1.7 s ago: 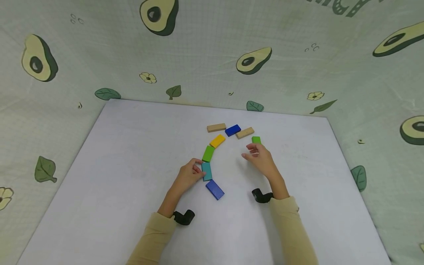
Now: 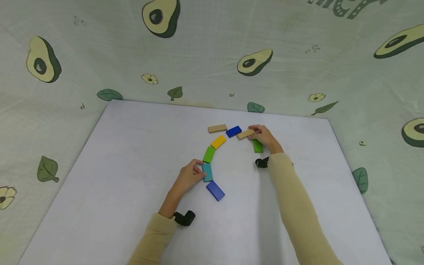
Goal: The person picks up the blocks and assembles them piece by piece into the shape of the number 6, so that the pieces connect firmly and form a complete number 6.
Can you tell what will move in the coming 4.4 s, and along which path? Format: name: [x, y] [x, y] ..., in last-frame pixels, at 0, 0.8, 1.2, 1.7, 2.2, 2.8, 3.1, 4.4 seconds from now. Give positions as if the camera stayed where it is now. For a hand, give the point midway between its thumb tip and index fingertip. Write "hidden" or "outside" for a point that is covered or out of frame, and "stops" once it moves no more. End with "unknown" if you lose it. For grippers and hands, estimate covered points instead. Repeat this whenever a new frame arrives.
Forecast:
plain wooden block: [246, 134] [245, 134] [245, 135] [247, 135] [248, 135] [245, 147] [244, 156] [240, 187]
right hand: [252, 132] [251, 135] [251, 136] [253, 135] [254, 135] [251, 148] [249, 157] [247, 189]

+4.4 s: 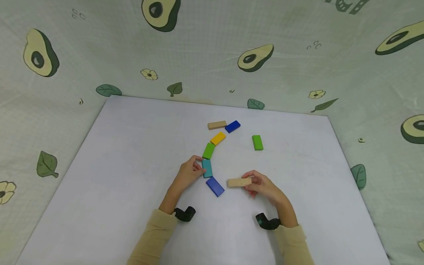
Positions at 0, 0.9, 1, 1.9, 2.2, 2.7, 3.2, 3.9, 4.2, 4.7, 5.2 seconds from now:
plain wooden block: [239, 183] [237, 192] [237, 192] [235, 195] [233, 195] [233, 195] [235, 192] [234, 191] stops
right hand: [246, 185] [244, 196] [244, 196] [241, 199] [238, 199] [239, 198] [241, 196] [239, 194] stops

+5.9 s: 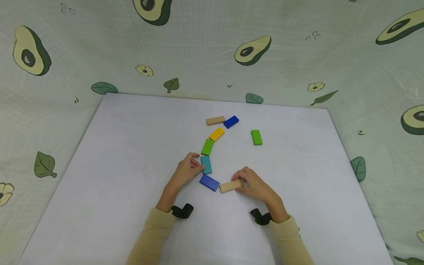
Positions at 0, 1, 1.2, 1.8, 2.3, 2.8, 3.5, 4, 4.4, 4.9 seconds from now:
left hand: [202, 162] [212, 186] [211, 185] [215, 186] [216, 186] [205, 167] [203, 161] stops
right hand: [237, 189] [237, 188] [237, 188] [239, 190] [240, 191] [240, 191] [240, 185] [255, 153] [264, 138] [251, 124]

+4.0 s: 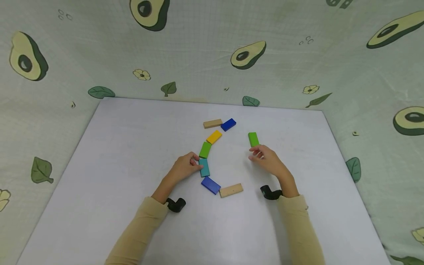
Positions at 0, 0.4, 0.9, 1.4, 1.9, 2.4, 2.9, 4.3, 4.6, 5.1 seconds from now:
dark blue block: [229, 124] [229, 124] [229, 124] [229, 124] [228, 124] [229, 125] [230, 126] [224, 146] [222, 150] [219, 153]
right hand: [252, 155] [261, 140] [248, 126] [233, 123] [233, 122] [234, 123] [236, 124] [230, 145] [228, 149] [225, 152]

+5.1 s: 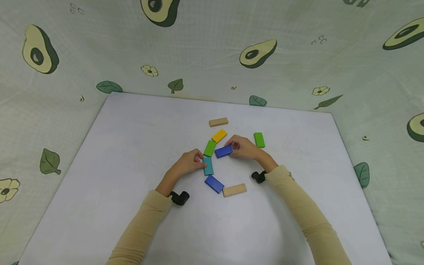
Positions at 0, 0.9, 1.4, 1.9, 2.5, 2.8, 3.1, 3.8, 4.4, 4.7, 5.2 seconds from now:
right hand: [230, 151] [227, 154] [226, 155] [227, 152] [230, 127] [230, 121] [229, 120] [227, 120] [226, 122] stops

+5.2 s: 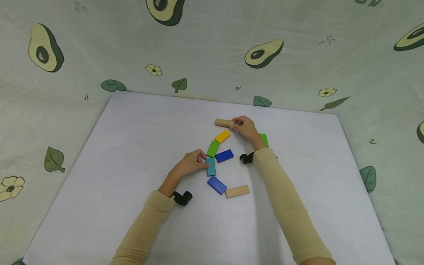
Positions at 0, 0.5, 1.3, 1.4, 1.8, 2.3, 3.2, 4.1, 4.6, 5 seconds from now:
plain wooden block: [225, 123] [232, 127] [244, 150] [244, 153] [245, 155] [244, 156] [243, 159] [243, 158] stops
right hand: [233, 123] [242, 128] [254, 152] [254, 155] [256, 158] [255, 160] [250, 164] [249, 159] stops

